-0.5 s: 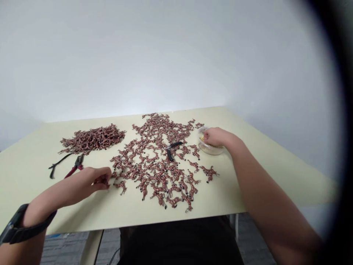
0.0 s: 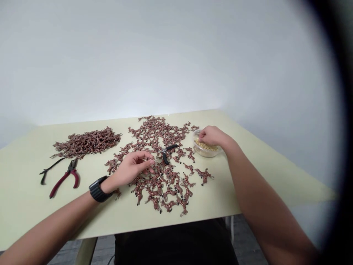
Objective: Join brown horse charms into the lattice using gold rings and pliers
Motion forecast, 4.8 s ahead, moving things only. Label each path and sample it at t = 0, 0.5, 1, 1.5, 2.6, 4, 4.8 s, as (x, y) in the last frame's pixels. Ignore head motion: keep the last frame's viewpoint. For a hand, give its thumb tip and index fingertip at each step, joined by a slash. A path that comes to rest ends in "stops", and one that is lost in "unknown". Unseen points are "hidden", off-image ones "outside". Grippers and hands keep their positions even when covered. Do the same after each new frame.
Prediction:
small gold ring: hidden (182, 134) (152, 157) hidden (156, 162) (156, 155) hidden
left hand: (155, 161)/(155, 163) (148, 154)/(149, 159) (154, 164)/(156, 163) (155, 168)/(159, 168) (154, 165)/(155, 166) stops
right hand: (203, 141)/(202, 142) (184, 133)/(181, 134) (155, 164)/(150, 159) (156, 164)/(150, 160) (156, 163)/(157, 167) (155, 154)/(157, 157) (156, 158)/(153, 159)

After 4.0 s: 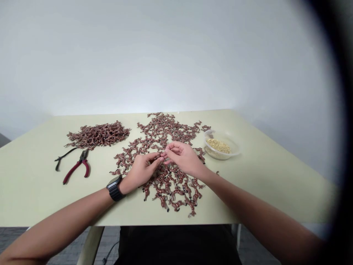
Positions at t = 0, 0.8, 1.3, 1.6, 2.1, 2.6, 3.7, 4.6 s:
right hand: (164, 151)/(166, 154) (165, 156)/(162, 156) (165, 157)/(163, 157) (165, 156)/(162, 157) (166, 157)/(163, 157) (165, 157)/(163, 158) (165, 154)/(167, 156) (212, 142)/(209, 143)

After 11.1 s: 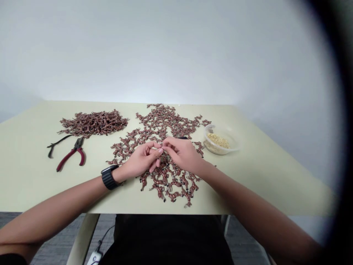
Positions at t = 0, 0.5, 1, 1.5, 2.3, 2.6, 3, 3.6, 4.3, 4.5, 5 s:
black-handled pliers: (183, 138) (183, 138) (183, 138) (183, 138) (176, 142) (174, 143) (180, 134) (163, 141) (164, 143) (164, 142) (168, 138)
left hand: (164, 150)/(163, 152) (163, 150)/(163, 150) (163, 150)/(163, 152) (164, 151)/(163, 150) (163, 150)/(161, 146) (161, 147)/(161, 145) (160, 147)/(160, 148) (162, 148)/(158, 157) (162, 148)/(157, 160) (162, 147)/(159, 159) (160, 146)/(160, 154)
right hand: (166, 147)/(164, 150) (166, 147)/(165, 151) (166, 147)/(164, 151) (166, 146)/(166, 150) (169, 139)/(169, 144) (172, 145)/(182, 150) (181, 132)/(185, 140) (166, 143)/(167, 137) (162, 156)/(166, 134) (163, 152)/(166, 137) (167, 141)/(168, 140)

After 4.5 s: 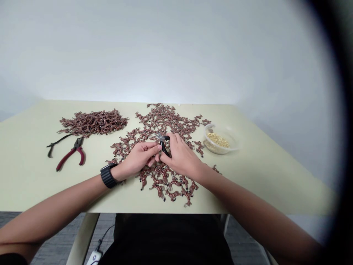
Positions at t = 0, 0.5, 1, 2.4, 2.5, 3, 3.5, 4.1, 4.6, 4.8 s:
brown horse charm: (156, 146) (156, 143) (151, 138) stops
left hand: (162, 147)/(159, 158) (160, 146)/(160, 153) (156, 142)/(156, 142) (155, 142)/(156, 142) (156, 142)/(157, 140) (156, 143)/(157, 138) (157, 144)/(158, 140) (152, 145)/(158, 135) (155, 139)/(155, 145) (156, 141)/(156, 146)
right hand: (163, 151)/(165, 136) (167, 141)/(168, 139) (169, 145)/(169, 137) (169, 147)/(169, 142) (169, 147)/(169, 144) (168, 146)/(169, 148) (168, 145)/(169, 149) (169, 142)/(169, 152) (169, 146)/(170, 143) (169, 147)/(168, 142)

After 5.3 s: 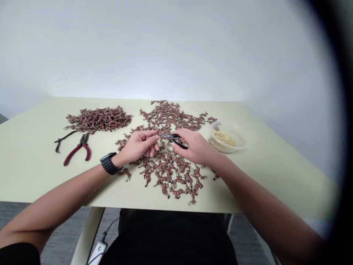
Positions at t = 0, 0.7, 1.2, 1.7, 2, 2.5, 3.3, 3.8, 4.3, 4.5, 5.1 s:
left hand: (160, 138)/(161, 144) (156, 138)/(161, 130) (159, 136)/(159, 145) (159, 137)/(160, 145) (159, 139)/(161, 146) (156, 137)/(160, 135) (159, 138)/(158, 147) (160, 139)/(158, 148) (156, 139)/(162, 134) (157, 135)/(158, 142) (158, 138)/(156, 147)
right hand: (174, 144)/(171, 138) (171, 140)/(171, 149) (173, 145)/(171, 137) (174, 145)/(171, 136) (172, 145)/(172, 142) (173, 141)/(173, 147) (173, 145)/(171, 136) (172, 145)/(171, 139) (171, 141)/(171, 150) (172, 143)/(173, 140) (172, 146)/(169, 137)

